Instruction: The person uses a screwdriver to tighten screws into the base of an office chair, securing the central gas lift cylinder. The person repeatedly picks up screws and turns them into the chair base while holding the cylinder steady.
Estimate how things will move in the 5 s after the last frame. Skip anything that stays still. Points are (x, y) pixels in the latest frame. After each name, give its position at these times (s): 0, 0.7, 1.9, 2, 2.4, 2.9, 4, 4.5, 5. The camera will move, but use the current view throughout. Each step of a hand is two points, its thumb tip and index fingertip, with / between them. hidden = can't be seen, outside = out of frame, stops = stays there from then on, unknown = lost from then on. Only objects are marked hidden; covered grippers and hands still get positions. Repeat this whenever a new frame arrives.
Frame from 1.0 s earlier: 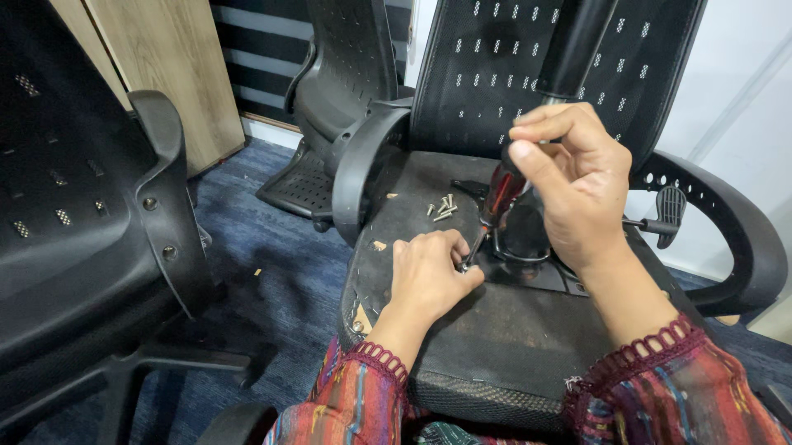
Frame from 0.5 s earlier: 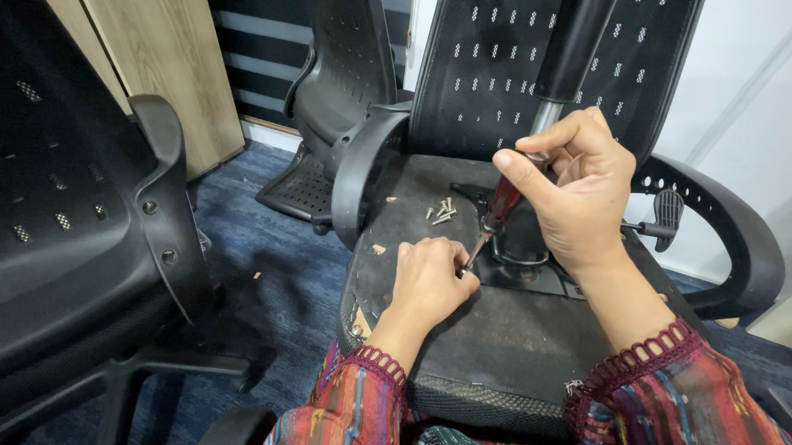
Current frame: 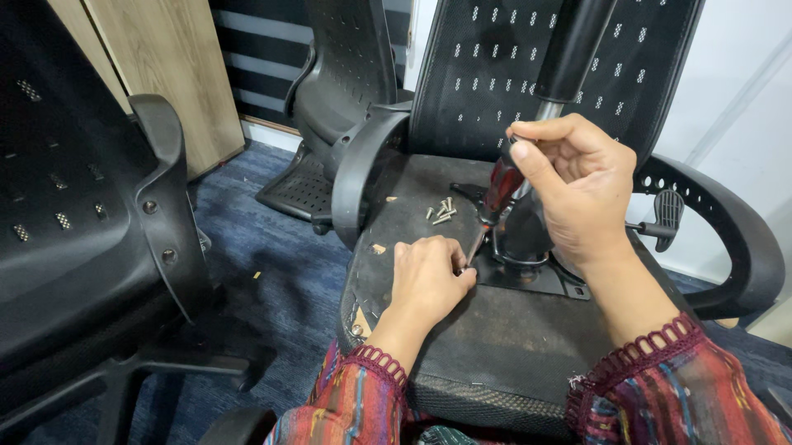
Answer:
right hand: (518, 148)/(520, 132) (501, 152)/(520, 141) (508, 156)/(514, 141) (497, 162)/(519, 146) (525, 157)/(522, 149) (497, 163)/(528, 145) (499, 156)/(524, 140) (514, 150)/(521, 142) (520, 151)/(514, 142)

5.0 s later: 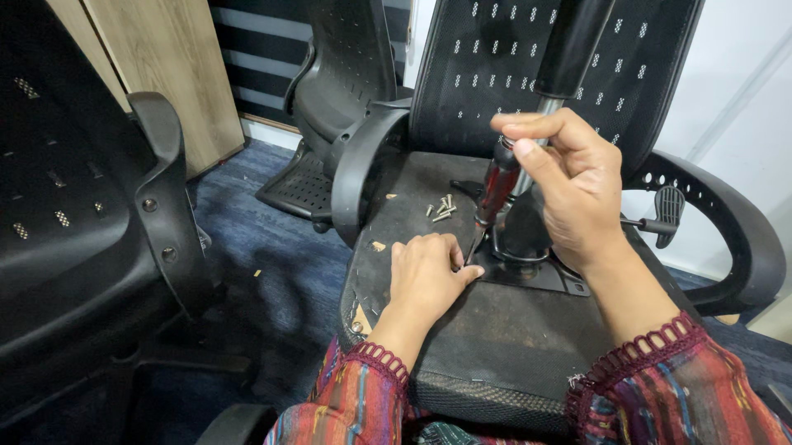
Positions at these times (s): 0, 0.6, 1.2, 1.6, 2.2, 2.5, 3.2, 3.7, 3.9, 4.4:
right hand: (520, 148)/(513, 139) (522, 158)/(516, 147) (514, 154)/(514, 142) (500, 155)/(524, 151) (497, 158)/(518, 148) (519, 160)/(518, 151) (513, 153)/(511, 142) (526, 156)/(526, 148) (506, 153)/(516, 143) (518, 157)/(515, 148)

